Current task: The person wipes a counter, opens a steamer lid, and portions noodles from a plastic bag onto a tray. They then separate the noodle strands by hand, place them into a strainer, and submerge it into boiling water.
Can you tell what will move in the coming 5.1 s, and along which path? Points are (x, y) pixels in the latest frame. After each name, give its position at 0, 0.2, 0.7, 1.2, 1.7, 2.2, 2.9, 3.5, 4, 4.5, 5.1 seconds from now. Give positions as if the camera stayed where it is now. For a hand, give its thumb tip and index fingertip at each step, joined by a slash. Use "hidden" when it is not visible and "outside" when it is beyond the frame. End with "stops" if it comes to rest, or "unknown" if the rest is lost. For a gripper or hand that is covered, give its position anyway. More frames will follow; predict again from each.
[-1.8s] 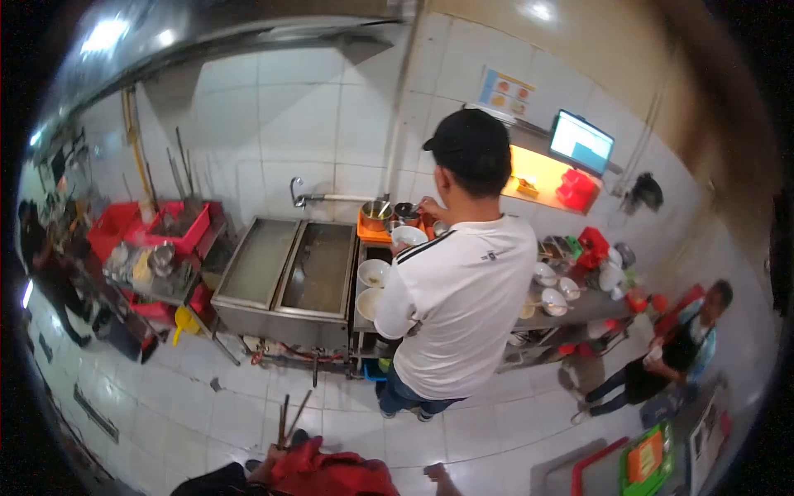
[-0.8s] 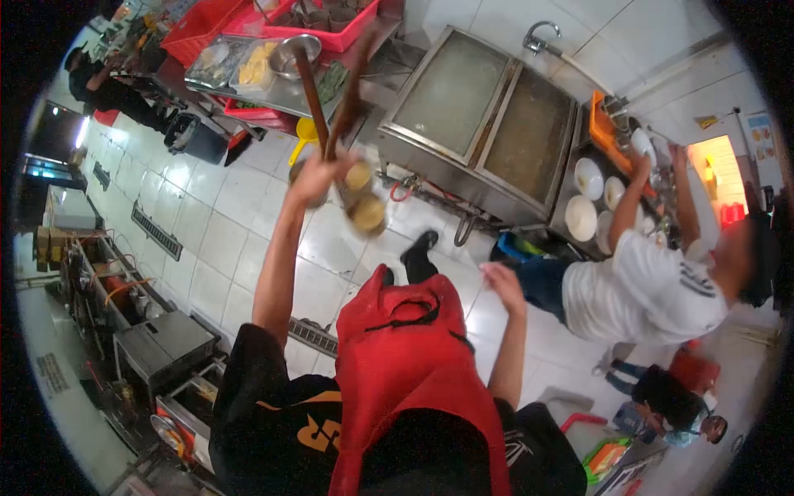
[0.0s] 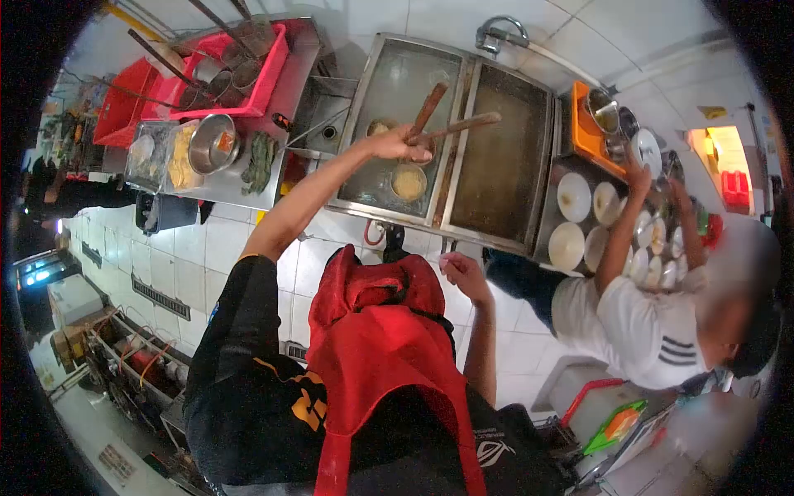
bunch of wooden-handled noodle strainers: (407, 149) (396, 157) (376, 164) (376, 164) (417, 162) (377, 181) (377, 177) (372, 182) stops
thin metal tongs: (318, 126) (318, 126) (306, 125) (302, 152) (456, 209) (455, 195) (434, 182) (422, 177) (386, 168) (397, 167) (417, 225)
left hand: (434, 154)/(422, 151) (420, 153)/(421, 138) (239, 200)/(234, 174) (245, 166)/(237, 143) (448, 192)/(465, 145) (389, 198)/(363, 197) (385, 197)/(361, 198) (375, 200)/(353, 198) (365, 211)/(347, 210) (367, 213)/(349, 214) (372, 203)/(346, 208)
right hand: (445, 262)/(441, 261) (393, 251)/(395, 252) (298, 136)/(298, 128) (300, 163)/(304, 157) (446, 196)/(440, 198) (442, 181)/(431, 185) (437, 169)/(428, 178) (411, 175)/(413, 178) (386, 157)/(384, 172) (395, 164)/(394, 173) (414, 210)/(413, 216)

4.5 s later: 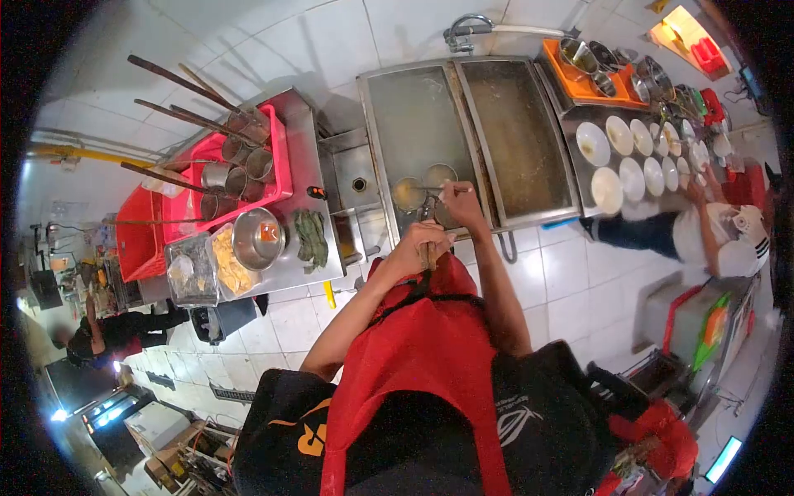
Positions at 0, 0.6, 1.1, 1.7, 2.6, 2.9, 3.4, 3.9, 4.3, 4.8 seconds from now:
bunch of wooden-handled noodle strainers: (428, 221) (430, 215) (432, 216) (434, 205) (444, 168) stops
thin metal tongs: (438, 188) (481, 232) (483, 217) (477, 218) (382, 184) (353, 175) stops
clear plastic bag of noodles: (188, 213) (188, 213) (188, 213) (188, 213) (188, 213) (188, 213) (188, 213) (188, 213) (174, 237) (262, 322)
left hand: (452, 240)/(436, 248) (454, 230)/(433, 244) (458, 227)/(438, 239) (464, 212)/(443, 222) (330, 161)/(327, 155) (239, 263)/(241, 259) (190, 266)/(190, 266) (198, 216)/(189, 210) (168, 240)/(165, 228) (246, 314)/(254, 310)
right hand: (439, 188)/(441, 196) (479, 220)/(479, 226) (498, 215)/(493, 224) (491, 216)/(489, 220) (362, 226)/(355, 210) (347, 240)/(338, 219) (329, 281)/(329, 275) (300, 294)/(308, 285) (304, 304)/(311, 297) (273, 328)/(267, 304)

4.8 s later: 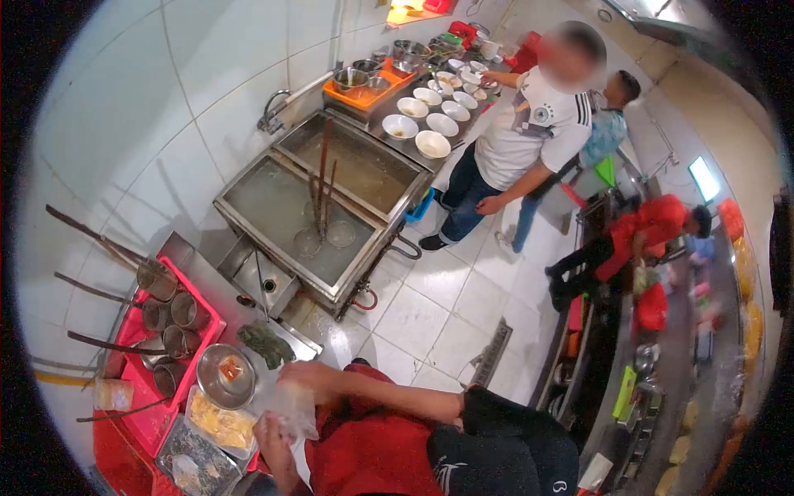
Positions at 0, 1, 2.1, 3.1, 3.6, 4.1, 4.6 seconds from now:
clear plastic bag of noodles: (288, 409) (325, 390) (212, 474) (214, 477) (213, 476) stops
left hand: (269, 416)/(272, 411) (338, 414)/(332, 408) (209, 485)/(213, 481) (197, 478)/(199, 467) (193, 482)/(196, 470) (208, 477)/(212, 469) (195, 473)/(196, 467)
right hand: (301, 409)/(278, 391) (337, 403)/(333, 392) (202, 465)/(215, 460) (203, 477)/(214, 477) (210, 473)/(222, 473) (199, 471)/(205, 477) (200, 467)/(205, 476)

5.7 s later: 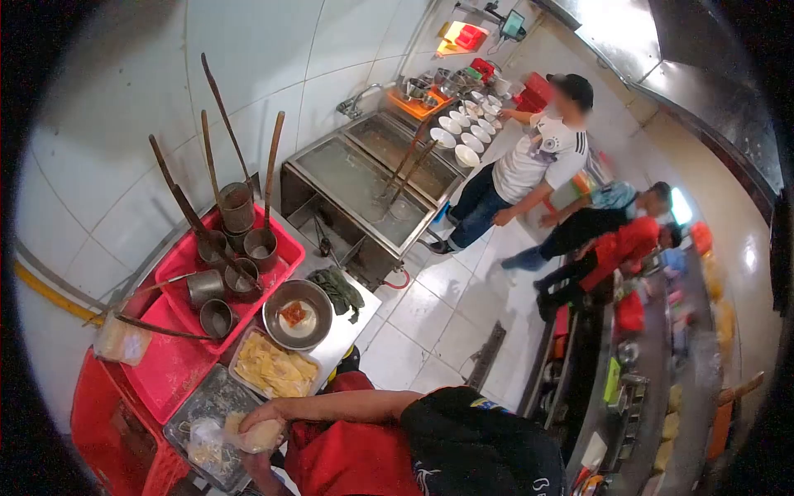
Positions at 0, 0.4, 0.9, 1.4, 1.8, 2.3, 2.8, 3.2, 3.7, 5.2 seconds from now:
clear plastic bag of noodles: (254, 433) (249, 430) (252, 434) (216, 440) (172, 393) (187, 358) stops
left hand: (243, 438)/(243, 435) (228, 431)/(224, 432) (208, 424)/(211, 427) (213, 432)/(219, 430) (157, 393)/(159, 393) (181, 400)/(172, 395) (234, 427)/(233, 424) (240, 431)/(234, 434) stops
right hand: (239, 427)/(246, 441) (233, 426)/(242, 441) (240, 428)/(248, 439) (239, 447)/(226, 435) (239, 427)/(220, 410) (250, 427)/(237, 417) (247, 428)/(237, 421) (253, 433)/(245, 425) (251, 421)/(243, 412) (250, 422)/(239, 412)

